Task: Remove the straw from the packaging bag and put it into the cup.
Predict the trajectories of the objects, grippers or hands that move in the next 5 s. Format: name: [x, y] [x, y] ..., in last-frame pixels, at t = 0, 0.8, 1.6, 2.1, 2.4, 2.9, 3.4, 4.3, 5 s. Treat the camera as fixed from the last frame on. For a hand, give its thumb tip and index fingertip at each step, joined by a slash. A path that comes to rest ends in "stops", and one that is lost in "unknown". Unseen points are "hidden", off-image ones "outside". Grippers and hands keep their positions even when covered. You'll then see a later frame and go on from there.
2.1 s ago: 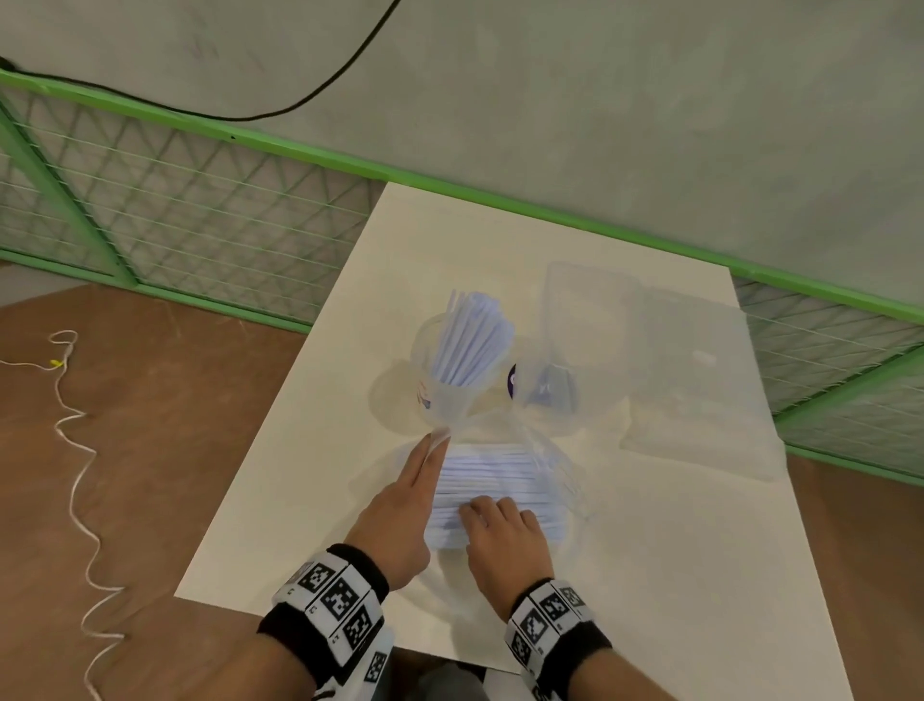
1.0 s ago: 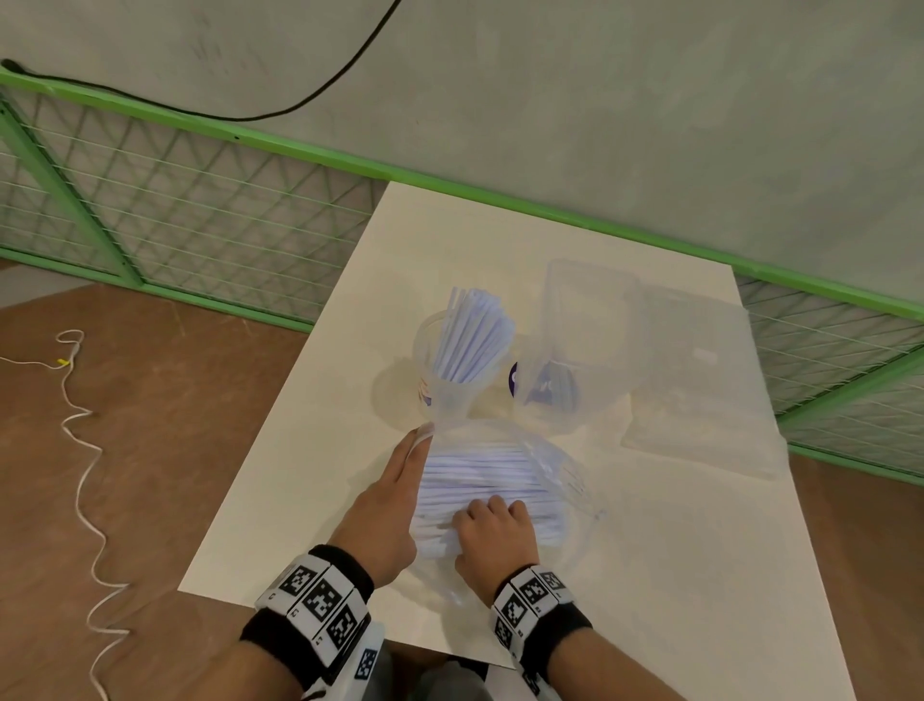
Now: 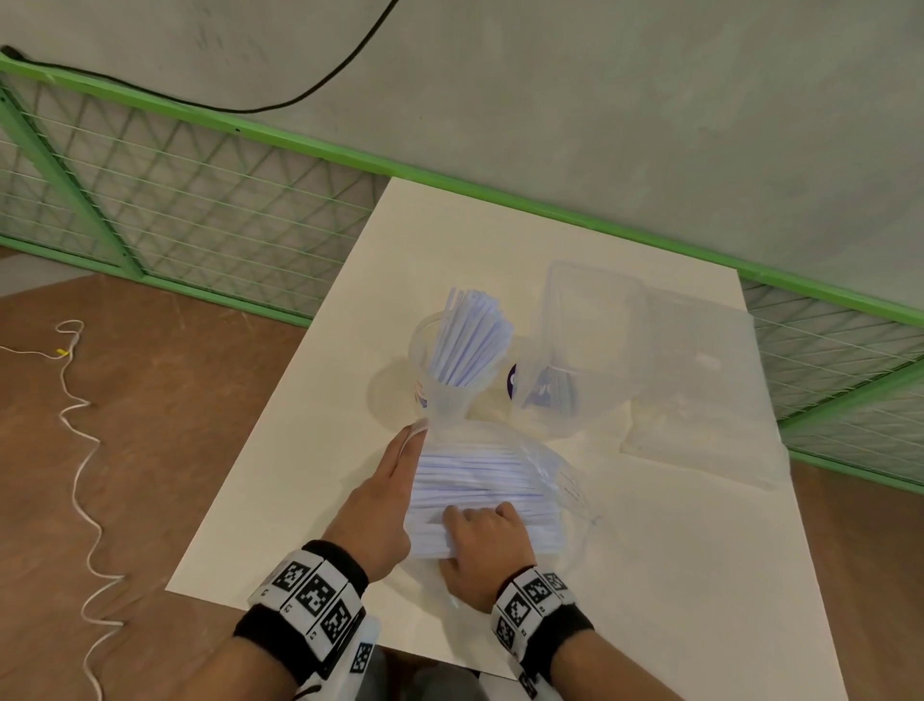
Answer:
bunch of pale blue wrapped straws: [484, 543] [536, 515] [504, 290] [460, 338] hidden hidden hidden hidden hidden
left hand: [390, 526]/[422, 424] [395, 523]/[424, 422] [391, 528]/[420, 427] [386, 530]/[421, 429] [385, 532]/[422, 432] [405, 537]/[442, 434] [397, 537]/[433, 434] stops
right hand: [445, 547]/[451, 524] [505, 521]/[534, 544] [460, 290]/[477, 285] [491, 268]/[521, 236] [479, 300]/[483, 260] [486, 579]/[464, 529] [490, 580]/[477, 562] [477, 563]/[470, 550] [457, 547]/[466, 532]

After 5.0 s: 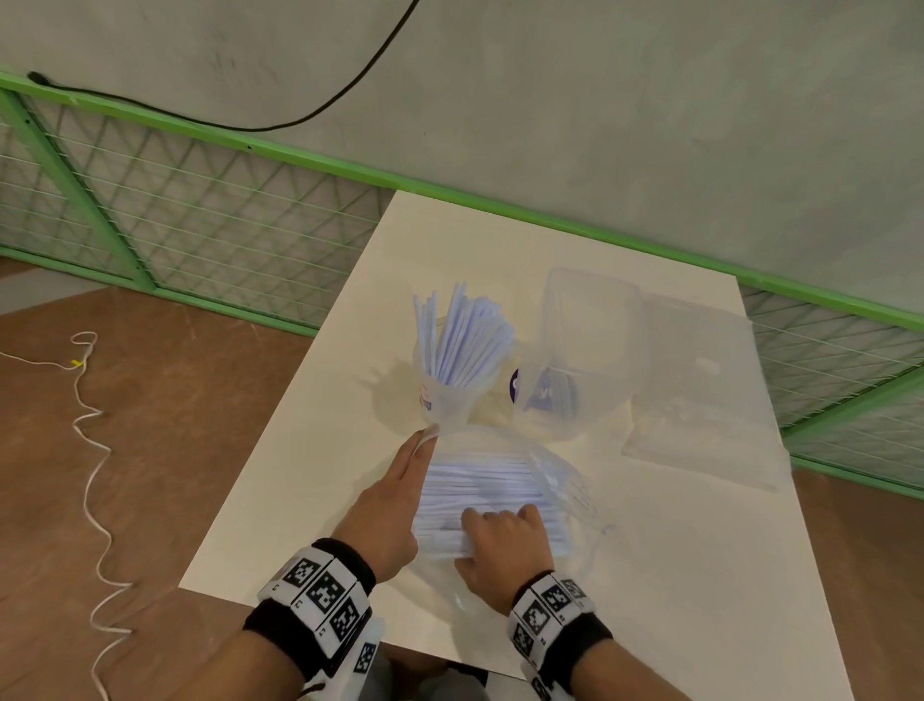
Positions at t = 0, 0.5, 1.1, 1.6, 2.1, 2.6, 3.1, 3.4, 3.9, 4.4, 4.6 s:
bunch of pale blue wrapped straws: [488, 542] [526, 541] [535, 270] hidden hidden hidden hidden hidden hidden hidden hidden
left hand: [398, 531]/[435, 431] [404, 525]/[440, 431] [399, 528]/[440, 435] [396, 530]/[438, 435] [391, 531]/[437, 437] [392, 534]/[437, 436] [413, 532]/[448, 432] [419, 536]/[450, 435] [412, 532]/[441, 433] [403, 534]/[444, 435] [402, 530]/[440, 433]
right hand: [461, 545]/[470, 531] [486, 536]/[503, 557] [506, 262]/[510, 269] [459, 309]/[504, 259] [416, 328]/[430, 278] [417, 323]/[419, 289] [489, 566]/[465, 522] [488, 571]/[478, 547] [485, 596]/[477, 567] [475, 542]/[469, 529] [462, 545]/[467, 524]

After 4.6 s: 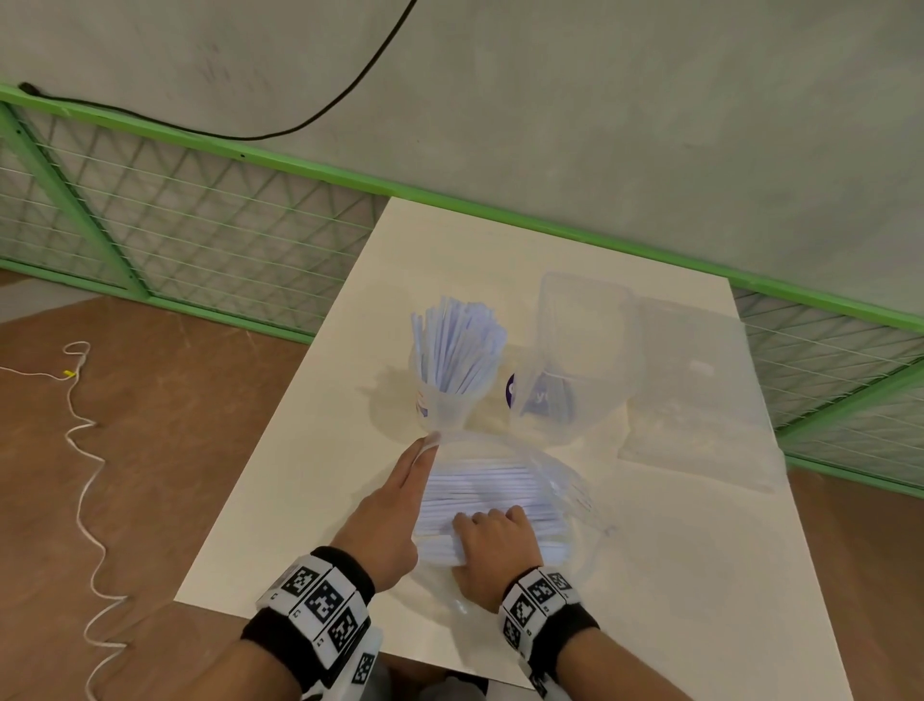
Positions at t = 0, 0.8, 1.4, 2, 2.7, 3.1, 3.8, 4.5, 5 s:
bunch of pale blue wrapped straws: [491, 551] [524, 499] [468, 327] hidden hidden hidden hidden hidden hidden
left hand: [400, 539]/[437, 440] [394, 532]/[432, 436] [384, 535]/[426, 437] [383, 538]/[427, 439] [382, 537]/[428, 438] [397, 536]/[437, 436] [419, 540]/[455, 442] [416, 537]/[450, 440] [410, 537]/[448, 438]
right hand: [460, 552]/[465, 531] [497, 507]/[514, 529] [440, 322]/[461, 298] [438, 346]/[465, 287] [413, 335]/[412, 294] [466, 512]/[445, 511] [486, 567]/[473, 528] [480, 536]/[474, 515] [470, 543]/[475, 518]

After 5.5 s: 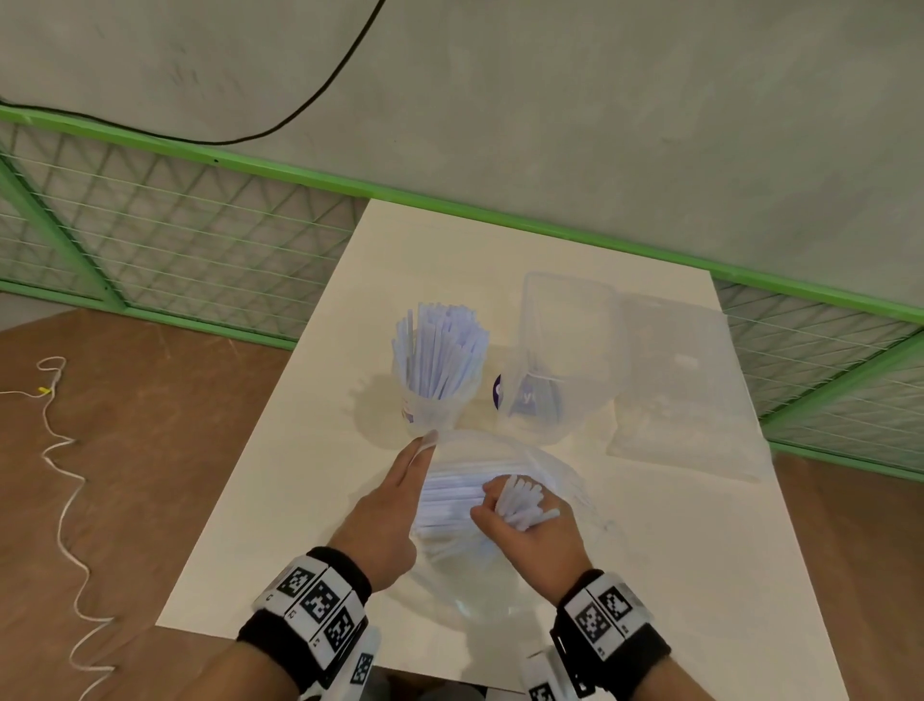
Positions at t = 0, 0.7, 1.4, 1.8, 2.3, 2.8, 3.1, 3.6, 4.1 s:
bunch of pale blue wrapped straws: [517, 509] [537, 411] [452, 335] hidden hidden hidden hidden hidden hidden
left hand: [399, 538]/[434, 438] [396, 541]/[434, 441] [390, 538]/[428, 439] [390, 538]/[426, 436] [379, 544]/[423, 443] [375, 544]/[417, 442] [377, 543]/[419, 445] [393, 547]/[431, 446] [416, 554]/[450, 450]
right hand: [481, 513]/[490, 517] [509, 415]/[511, 412] [414, 348]/[433, 276] [408, 379]/[427, 309] [399, 357]/[422, 285] [377, 367]/[377, 327] [388, 353]/[397, 305] [469, 529]/[446, 512] [498, 582]/[482, 553]

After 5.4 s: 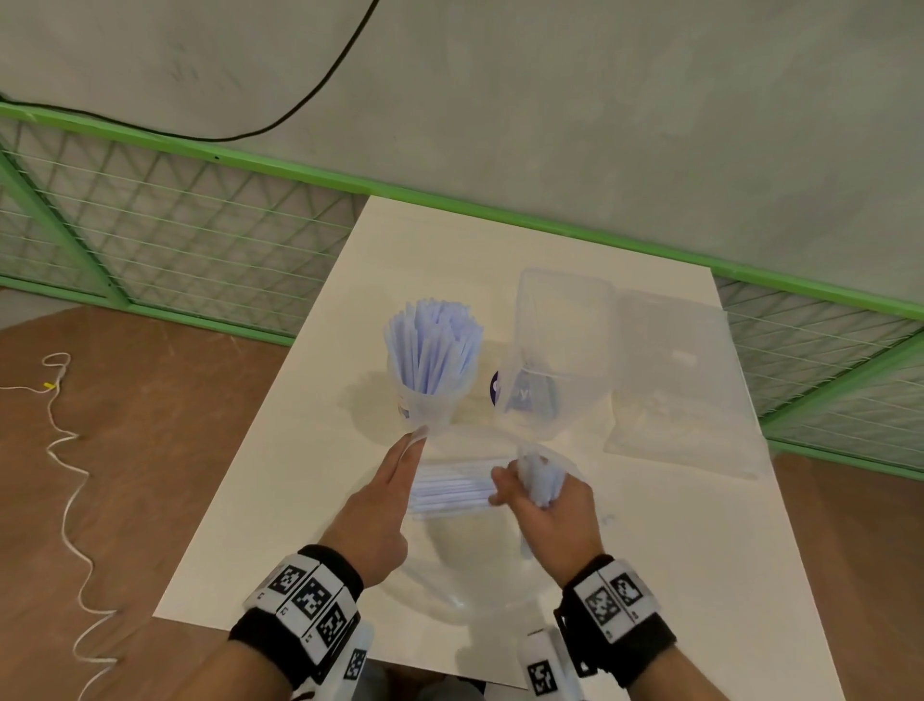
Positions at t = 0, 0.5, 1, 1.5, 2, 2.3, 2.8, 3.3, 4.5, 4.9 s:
bunch of pale blue wrapped straws: [539, 487] [532, 502] [522, 441] [456, 304] hidden hidden hidden hidden hidden hidden
right hand: [497, 472]/[506, 494] [508, 504]/[535, 524] [498, 443]/[503, 453] [441, 300]/[445, 302] [439, 317]/[472, 248] [411, 363]/[431, 292] [392, 340]/[406, 282] [465, 458]/[434, 464] [485, 525]/[467, 483] [485, 528]/[472, 505]

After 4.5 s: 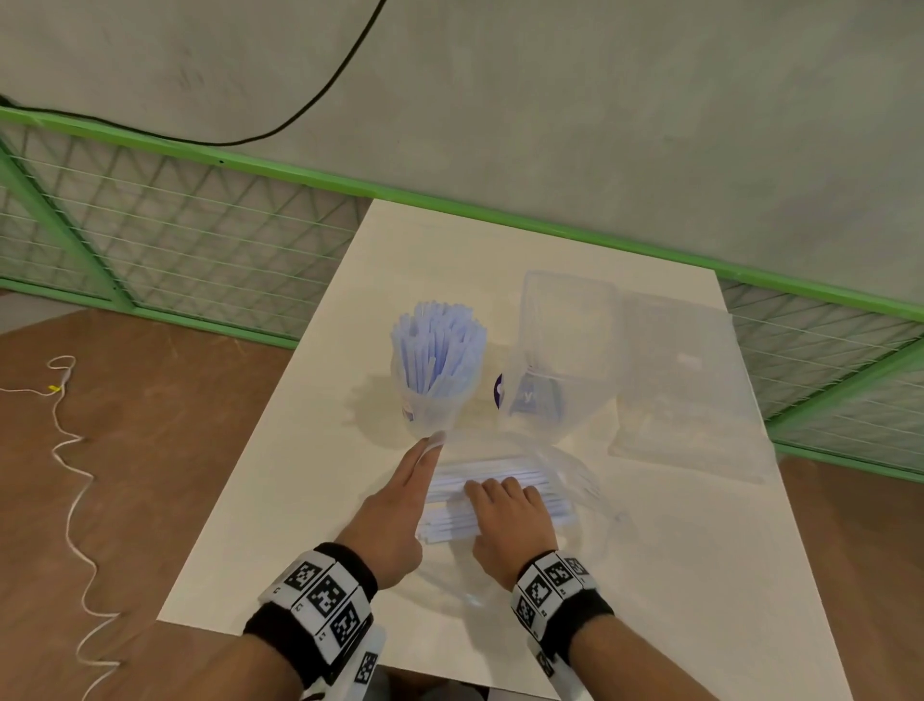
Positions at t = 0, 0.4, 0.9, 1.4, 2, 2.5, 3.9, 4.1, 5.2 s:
bunch of pale blue wrapped straws: hidden hidden hidden [488, 529] [493, 520] [532, 517] hidden hidden hidden
left hand: [408, 537]/[445, 439] [404, 541]/[437, 438] [399, 539]/[432, 437] [390, 547]/[419, 439] [389, 538]/[425, 435] [390, 534]/[427, 432] [388, 530]/[420, 432] [390, 531]/[424, 429] [384, 536]/[419, 433]
right hand: [489, 530]/[471, 487] [489, 532]/[476, 509] [483, 530]/[466, 496] [474, 536]/[466, 507] [463, 529]/[467, 504] [498, 501]/[505, 511] [418, 321]/[474, 237] [419, 352]/[428, 303] [445, 336]/[443, 279]

